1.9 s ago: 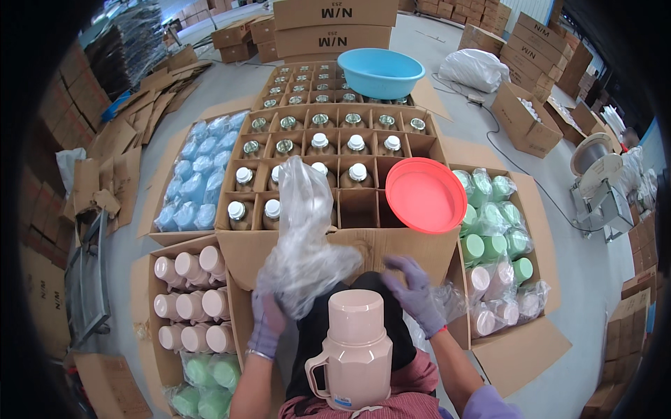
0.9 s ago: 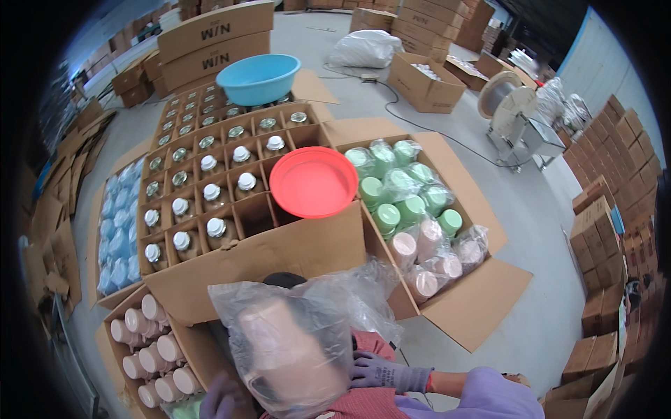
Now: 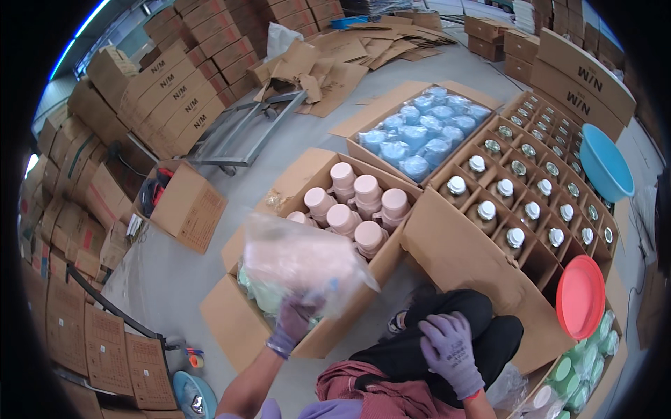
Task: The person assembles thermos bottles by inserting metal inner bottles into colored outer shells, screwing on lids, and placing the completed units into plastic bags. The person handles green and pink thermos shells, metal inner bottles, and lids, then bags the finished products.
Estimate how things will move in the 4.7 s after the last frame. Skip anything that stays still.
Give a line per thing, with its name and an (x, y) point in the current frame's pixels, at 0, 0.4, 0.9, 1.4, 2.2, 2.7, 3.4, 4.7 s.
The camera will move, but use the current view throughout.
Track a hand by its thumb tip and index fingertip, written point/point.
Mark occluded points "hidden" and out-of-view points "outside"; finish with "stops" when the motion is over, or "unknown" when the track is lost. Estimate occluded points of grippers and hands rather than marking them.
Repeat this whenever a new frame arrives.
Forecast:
pink thermos: (302, 260) (257, 246) (281, 252) (276, 246) stops
clear plastic bag: (304, 262) (255, 247) (279, 250) (275, 245) stops
pink thermos shell with handle: (347, 270) (347, 270) (347, 270) (347, 270) (344, 262) (486, 335) (449, 360) (449, 360)
pink cup lid: (345, 259) (345, 259) (345, 259) (346, 259) (576, 300) (580, 310) stops
pink round base with black center: hidden hidden hidden hidden hidden (507, 305) (465, 342) (547, 255)
left hand: (298, 297)/(306, 286) (272, 263)/(267, 261) (288, 280)/(286, 281) (349, 275)/(341, 243) (347, 264)/(340, 243) (425, 321)/(441, 305) (430, 306)/(448, 287) (498, 322)/(509, 299)
right hand: (427, 340)/(426, 325) (431, 330)/(431, 312) (421, 325)/(419, 307) (413, 323)/(411, 304) (569, 301)/(581, 296) (506, 338)/(521, 323) (494, 367)/(518, 339) (540, 253)/(557, 243)

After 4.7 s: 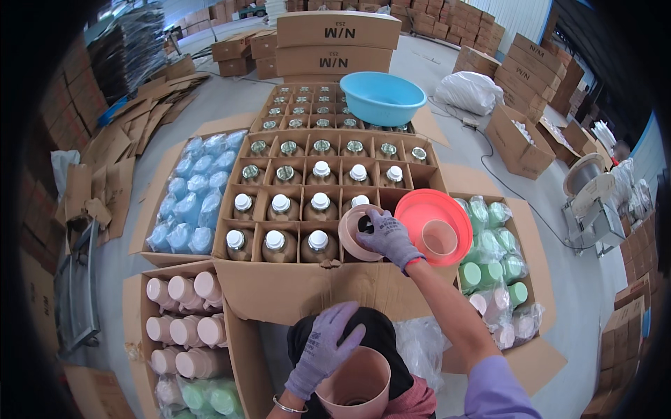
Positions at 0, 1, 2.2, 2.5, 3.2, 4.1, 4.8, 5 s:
pink thermos shell with handle: (353, 384) (353, 384) (313, 394) (325, 352) (320, 315) (353, 384) stops
pink round base with black center: (364, 230) (415, 208) stops
silver inner bottle with white cap: (318, 245) (312, 236) (344, 389) (360, 341) (345, 278) (361, 388) stops
left hand: (360, 331)/(353, 305) (274, 271)/(293, 267) (296, 382)/(305, 359) (329, 352)/(339, 330) (260, 276)/(251, 269) (363, 387)/(354, 370) (355, 385)/(368, 363) (357, 388)/(373, 367)
right hand: (356, 234)/(367, 209) (317, 247)/(310, 217) outside/(315, 385) (347, 386)/(345, 314) (305, 291)/(317, 231) (387, 367)/(382, 345) (366, 392)/(353, 372) (364, 394)/(354, 375)

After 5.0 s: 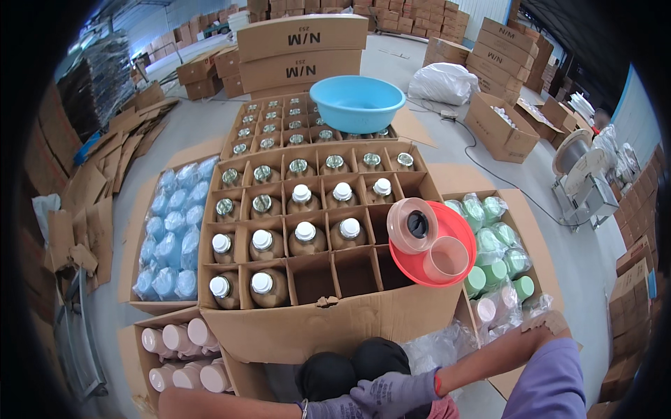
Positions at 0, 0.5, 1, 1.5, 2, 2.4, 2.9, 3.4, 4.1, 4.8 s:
pink thermos shell with handle: (370, 418) (371, 418) (371, 418) outside outside outside outside (410, 417) (403, 407) outside
pink round base with black center: (413, 225) (406, 215) (338, 351) outside outside outside outside (459, 414) (451, 399) (364, 405)
left hand: outside/(389, 403) (365, 383)/(350, 349) (289, 351)/(313, 314) outside/(377, 416) outside/(354, 392) outside/(381, 400) outside/(384, 411) outside/(402, 409) outside/(395, 406) outside
right hand: outside/(369, 408) (408, 231)/(402, 199) (350, 365)/(357, 318) (380, 394)/(364, 384) (378, 417)/(362, 394) outside outside/(412, 414) (447, 396)/(429, 372) (442, 389)/(421, 356) (390, 358)/(388, 327)

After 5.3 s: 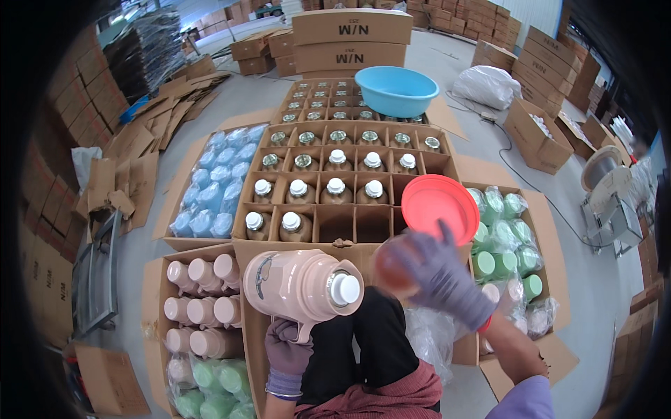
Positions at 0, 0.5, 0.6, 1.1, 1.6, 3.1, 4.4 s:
pink thermos shell with handle: (297, 285) (357, 347) (380, 360) (357, 379) (352, 374) (352, 374) (232, 337)
pink cup lid: (396, 266) (398, 293) (395, 290) (357, 333) (350, 327) (350, 327) (219, 330)
pink round base with black center: (252, 283) (335, 386) (369, 418) hidden hidden hidden hidden
clear plastic bag: hidden hidden hidden hidden hidden (358, 320) (241, 332)
left hand: (280, 319)/(276, 324) (311, 351)/(315, 327) (334, 364)/(355, 347) (309, 402)/(335, 401) (324, 297)/(325, 278) (304, 384)/(314, 377) (258, 350)/(258, 347)
right hand: (400, 287)/(391, 247) (365, 253)/(355, 284) (351, 250)/(362, 291) (370, 294)/(369, 291) (434, 322)/(436, 321) (398, 386)/(397, 377) (319, 342)/(309, 336)

